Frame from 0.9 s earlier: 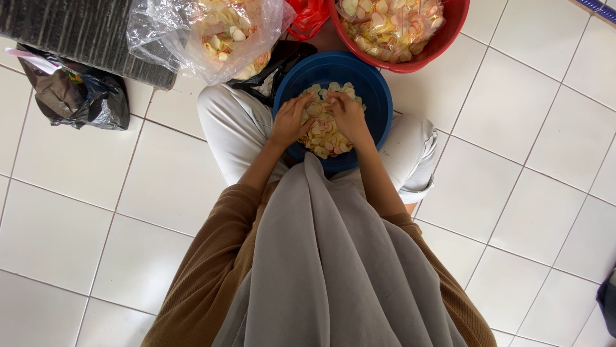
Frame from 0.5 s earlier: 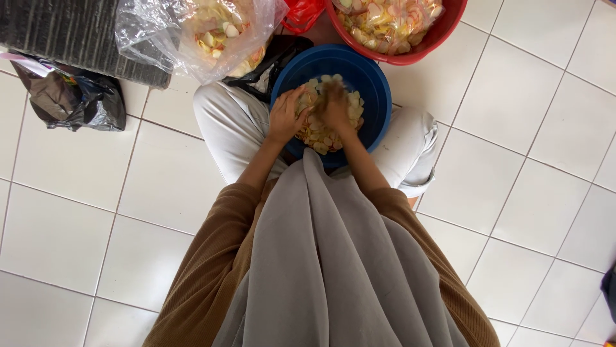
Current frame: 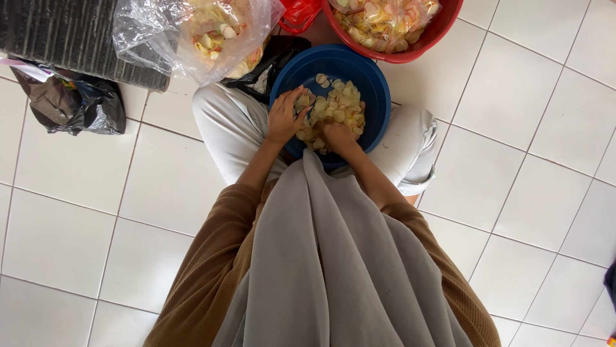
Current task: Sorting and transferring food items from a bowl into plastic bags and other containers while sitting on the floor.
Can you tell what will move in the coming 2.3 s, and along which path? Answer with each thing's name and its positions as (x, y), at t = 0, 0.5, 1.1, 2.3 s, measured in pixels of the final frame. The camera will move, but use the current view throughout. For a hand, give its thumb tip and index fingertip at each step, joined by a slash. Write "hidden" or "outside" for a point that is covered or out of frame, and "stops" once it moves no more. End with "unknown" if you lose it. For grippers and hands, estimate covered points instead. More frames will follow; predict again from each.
handful of pale round crackers: (323, 128) (336, 108) (323, 99) (313, 101)
right hand: (324, 135)/(319, 127) (334, 98)/(331, 99) (321, 95)/(322, 97) (322, 91)/(313, 94)

